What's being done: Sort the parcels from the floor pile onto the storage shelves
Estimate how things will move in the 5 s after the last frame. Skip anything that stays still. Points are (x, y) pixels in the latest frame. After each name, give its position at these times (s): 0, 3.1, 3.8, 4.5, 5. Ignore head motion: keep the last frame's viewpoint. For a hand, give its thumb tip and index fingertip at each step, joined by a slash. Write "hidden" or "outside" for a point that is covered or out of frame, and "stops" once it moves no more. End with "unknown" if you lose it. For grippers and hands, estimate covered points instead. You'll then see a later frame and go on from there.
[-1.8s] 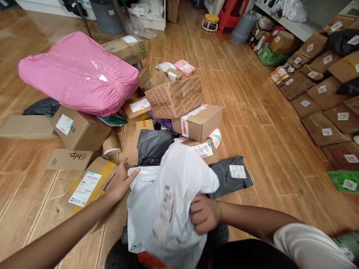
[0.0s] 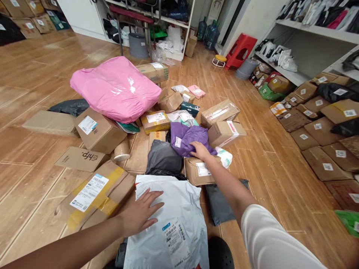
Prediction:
white poly mailer: (167, 224) (205, 243) (205, 243) (205, 243) (148, 179)
purple poly mailer: (190, 140) (164, 239) hidden hidden hidden
purple poly mailer: hidden (193, 141) (164, 225) (169, 225) (167, 218)
left hand: (154, 219)/(165, 206) outside/(187, 245) (138, 192)/(141, 199) (159, 240)/(174, 217) (148, 214)/(148, 211)
right hand: (192, 152)/(191, 144) (183, 190)/(183, 183) (191, 260)/(188, 261) (189, 253)/(172, 227) (191, 221)/(188, 211)

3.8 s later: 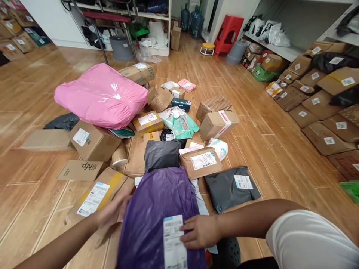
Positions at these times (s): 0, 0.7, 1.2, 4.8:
white poly mailer: (201, 202) (201, 202) (146, 179) hidden
purple poly mailer: (163, 220) (170, 220) (168, 214) hidden
left hand: (134, 194)/(139, 200) (162, 234)/(174, 211) (148, 212)/(150, 209) unknown
right hand: (191, 249)/(189, 250) (191, 242)/(174, 221) (191, 213)/(190, 204) unknown

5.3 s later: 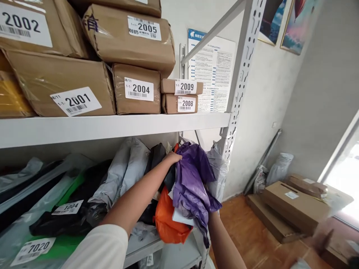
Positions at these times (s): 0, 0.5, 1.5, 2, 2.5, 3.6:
orange poly mailer: (173, 226) (171, 229) (175, 197) (179, 174) (180, 192) (185, 196)
purple poly mailer: (195, 183) (191, 187) (195, 187) (198, 174) (195, 187) (195, 175)

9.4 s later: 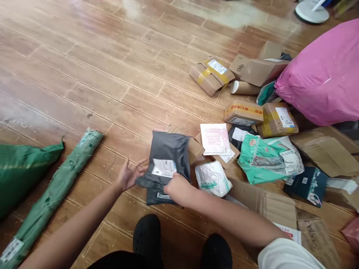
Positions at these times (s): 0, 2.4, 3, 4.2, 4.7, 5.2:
dark grey poly mailer: (160, 172) (161, 183) (173, 188) (150, 173) (135, 161) (143, 166)
black poly mailer: (241, 137) (247, 133) (219, 132) (171, 192) (154, 183) (165, 187)
pink-white bubble mailer: (215, 139) (215, 139) hidden (223, 111) (224, 191) (216, 206)
white parcel with green print: (213, 179) (213, 179) (213, 179) (213, 179) (213, 179) (199, 179)
left hand: (141, 161)/(149, 164) (151, 175)/(145, 174) (157, 174)/(155, 173) (156, 182)/(154, 178) (141, 171)/(139, 168) (152, 177)/(150, 174)
right hand: (172, 191)/(172, 196) (232, 145)/(235, 143) (224, 158)/(219, 151) (234, 131)/(232, 127) (220, 174)/(229, 167) (202, 192)/(208, 173)

